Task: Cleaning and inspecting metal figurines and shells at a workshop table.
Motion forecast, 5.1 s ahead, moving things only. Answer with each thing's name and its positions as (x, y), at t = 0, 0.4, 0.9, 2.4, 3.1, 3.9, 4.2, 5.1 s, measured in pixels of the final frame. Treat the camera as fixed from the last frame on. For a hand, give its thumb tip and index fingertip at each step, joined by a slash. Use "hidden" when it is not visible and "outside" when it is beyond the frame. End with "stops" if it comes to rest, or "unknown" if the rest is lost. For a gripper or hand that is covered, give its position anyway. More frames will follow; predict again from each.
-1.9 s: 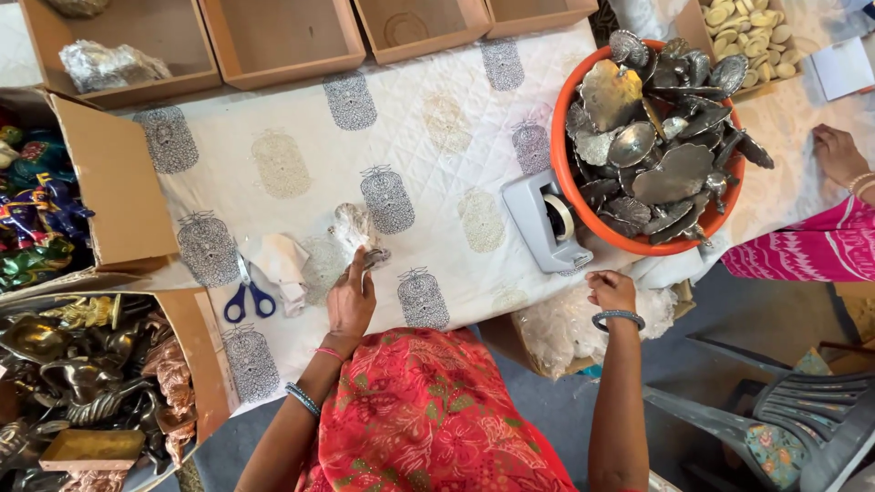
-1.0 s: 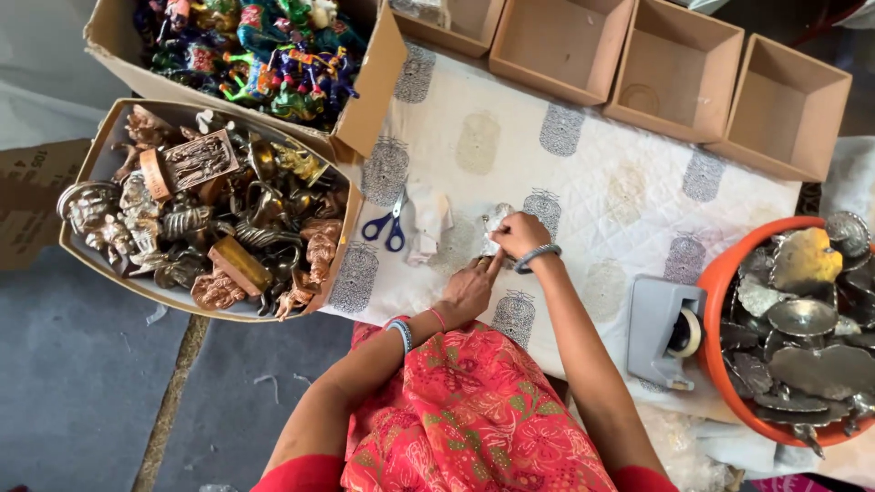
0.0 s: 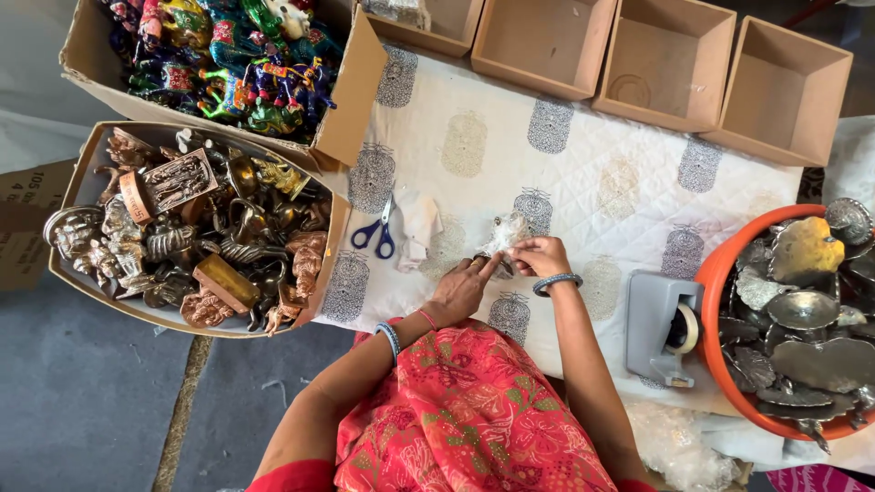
plastic-wrapped metal figurine: (506, 239) (509, 239) (511, 233) (505, 218) (507, 232) stops
left hand: (472, 291)/(497, 250) (473, 284)/(493, 245) (479, 265)/(499, 238) (497, 213)/(488, 204) (495, 232)/(492, 215) (499, 243)/(497, 198) (489, 235)/(489, 199) (500, 240)/(484, 205)
right hand: (511, 250)/(515, 249) (506, 253)/(515, 264) (526, 279)/(535, 258) (541, 245)/(545, 221) (521, 231)/(524, 226) (517, 226)/(533, 226) (516, 231)/(523, 224) (513, 231)/(532, 210)

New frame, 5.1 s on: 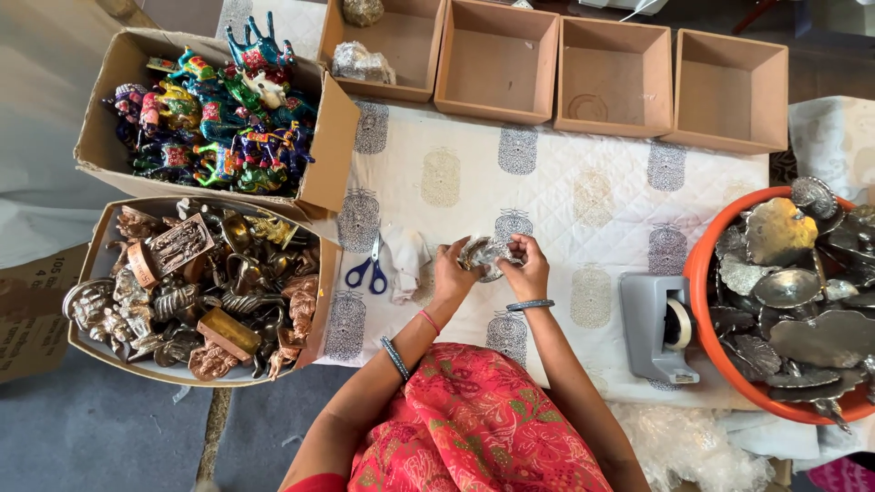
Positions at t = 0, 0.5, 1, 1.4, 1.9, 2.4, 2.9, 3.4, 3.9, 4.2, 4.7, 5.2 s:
plastic-wrapped metal figurine: (488, 257) (476, 247) (491, 250) (490, 249) (488, 249) (502, 263) stops
left hand: (486, 268)/(467, 237) (478, 257)/(462, 235) (496, 259)/(484, 239) (497, 259)/(482, 238) (493, 259)/(480, 239) (503, 273)/(481, 248) stops
right hand: (497, 258)/(512, 236) (628, 331)/(629, 324) (699, 378)/(700, 373) (696, 375)/(697, 377) (692, 408)/(690, 404) (590, 328)/(591, 325) (519, 269)/(529, 268) (515, 272)/(534, 283) (518, 273)/(528, 270) (516, 275)/(526, 271) (511, 276)/(516, 299) (529, 277)/(537, 276)

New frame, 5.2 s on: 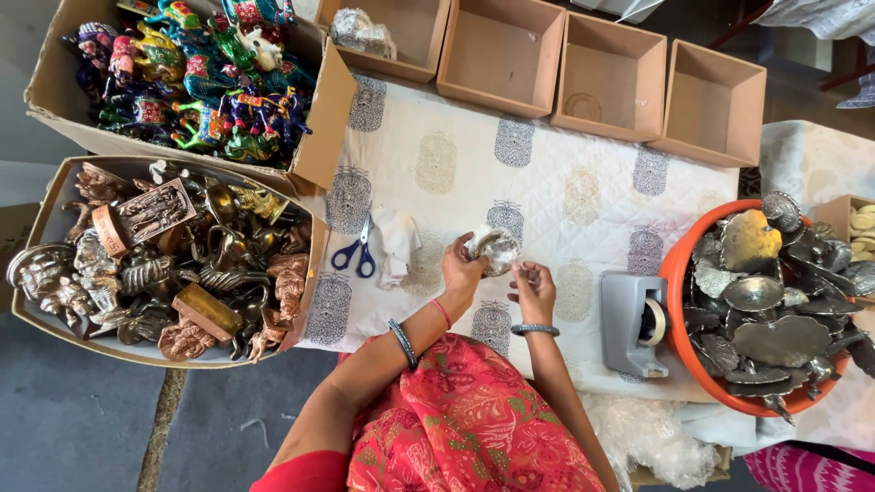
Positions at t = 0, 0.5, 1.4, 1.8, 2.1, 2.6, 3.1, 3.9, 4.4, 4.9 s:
plastic-wrapped metal figurine: (492, 250) (494, 249) (487, 251) (475, 249) (477, 249) (481, 249) (478, 246) (472, 246) (477, 251) (478, 255)
left hand: (488, 260)/(472, 236) (494, 263)/(471, 234) (479, 264)/(462, 248) (462, 256)/(448, 240) (462, 255)/(446, 237) (468, 253)/(451, 236) (465, 252)/(448, 235) (456, 250)/(439, 233) (461, 253)/(444, 230) (465, 249)/(464, 237)
right hand: (513, 267)/(519, 266) (497, 255)/(515, 249) (488, 253)/(498, 255) (566, 310)/(566, 308) (672, 380)/(677, 378) (649, 365)/(650, 365) (663, 377)/(665, 379) (615, 364)/(617, 372) (488, 258)/(488, 249) (484, 248)/(481, 248)

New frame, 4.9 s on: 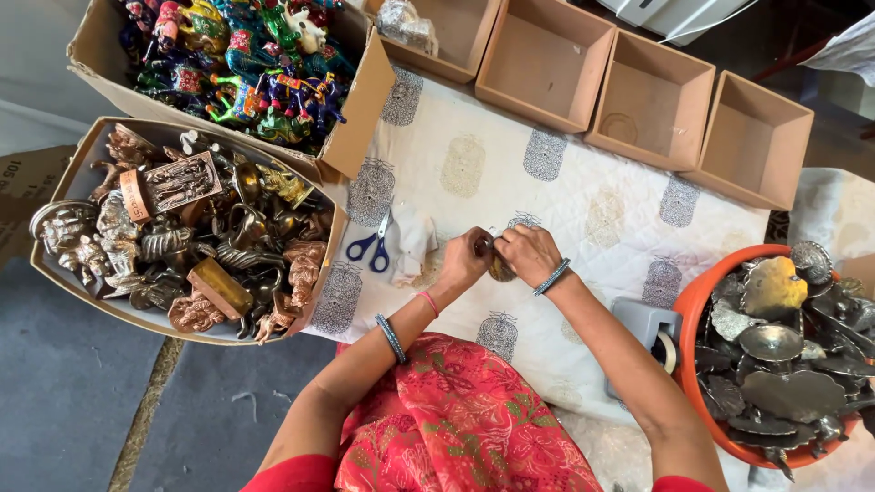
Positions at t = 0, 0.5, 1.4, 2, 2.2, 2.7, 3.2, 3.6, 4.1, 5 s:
plastic-wrapped metal figurine: (499, 257) (502, 257) (514, 256) (479, 242) (469, 251) (489, 254) (503, 251) (497, 241) (502, 243) (520, 265)
left hand: (487, 249)/(487, 238) (489, 256)/(492, 241) (495, 258)/(497, 231) (464, 242)/(456, 224) (450, 252)/(441, 233) (462, 262)/(460, 244) (450, 247)/(464, 237) (466, 243)/(470, 229) (475, 252)/(472, 232) (485, 248)/(521, 265)
right hand: (506, 251)/(504, 250) (511, 236)/(511, 234) (517, 265)/(541, 238) (535, 255)/(541, 250) (500, 263)/(489, 270) (519, 261)/(497, 263) (498, 262)/(504, 239) (501, 266)/(508, 234) (479, 260)/(505, 239) (524, 278)/(510, 243)

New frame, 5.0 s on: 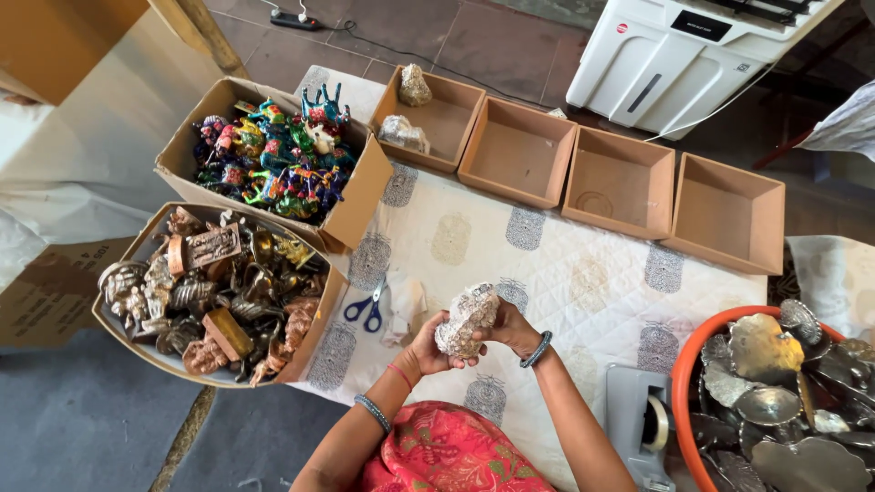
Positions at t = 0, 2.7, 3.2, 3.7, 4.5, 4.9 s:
plastic-wrapped metal figurine: (468, 321) (453, 108) (446, 97) stops
white cleaning cloth: (403, 306) (403, 306) (403, 306) (403, 306) (385, 335) (407, 316)
right hand: (475, 335)/(468, 305) (462, 130)/(486, 117) (475, 155)/(488, 145) (460, 355)/(461, 357) (405, 319)/(421, 286) (450, 311)/(442, 288)

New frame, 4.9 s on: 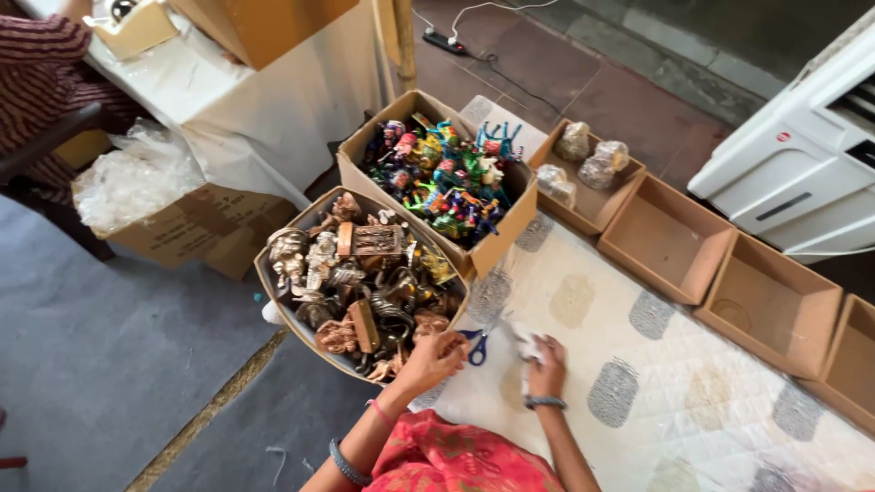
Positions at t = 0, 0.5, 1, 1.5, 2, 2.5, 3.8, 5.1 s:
white cleaning cloth: (526, 347) (554, 347) (556, 344) (555, 343) (554, 344) (555, 344) (552, 349) (546, 354)
left hand: (463, 347)/(467, 347) (353, 263)/(358, 259) (386, 295)/(381, 290) (404, 322)/(397, 306) (432, 341)/(415, 332) (421, 323)/(411, 316) (288, 236)/(291, 212) (265, 254)/(263, 252)
right hand: (536, 357)/(536, 332) (544, 367)/(557, 344) (545, 366)/(558, 342) (545, 367)/(558, 343) (545, 368)/(557, 344) (544, 365)/(557, 341) (543, 373)/(555, 348) (541, 377)/(548, 354)

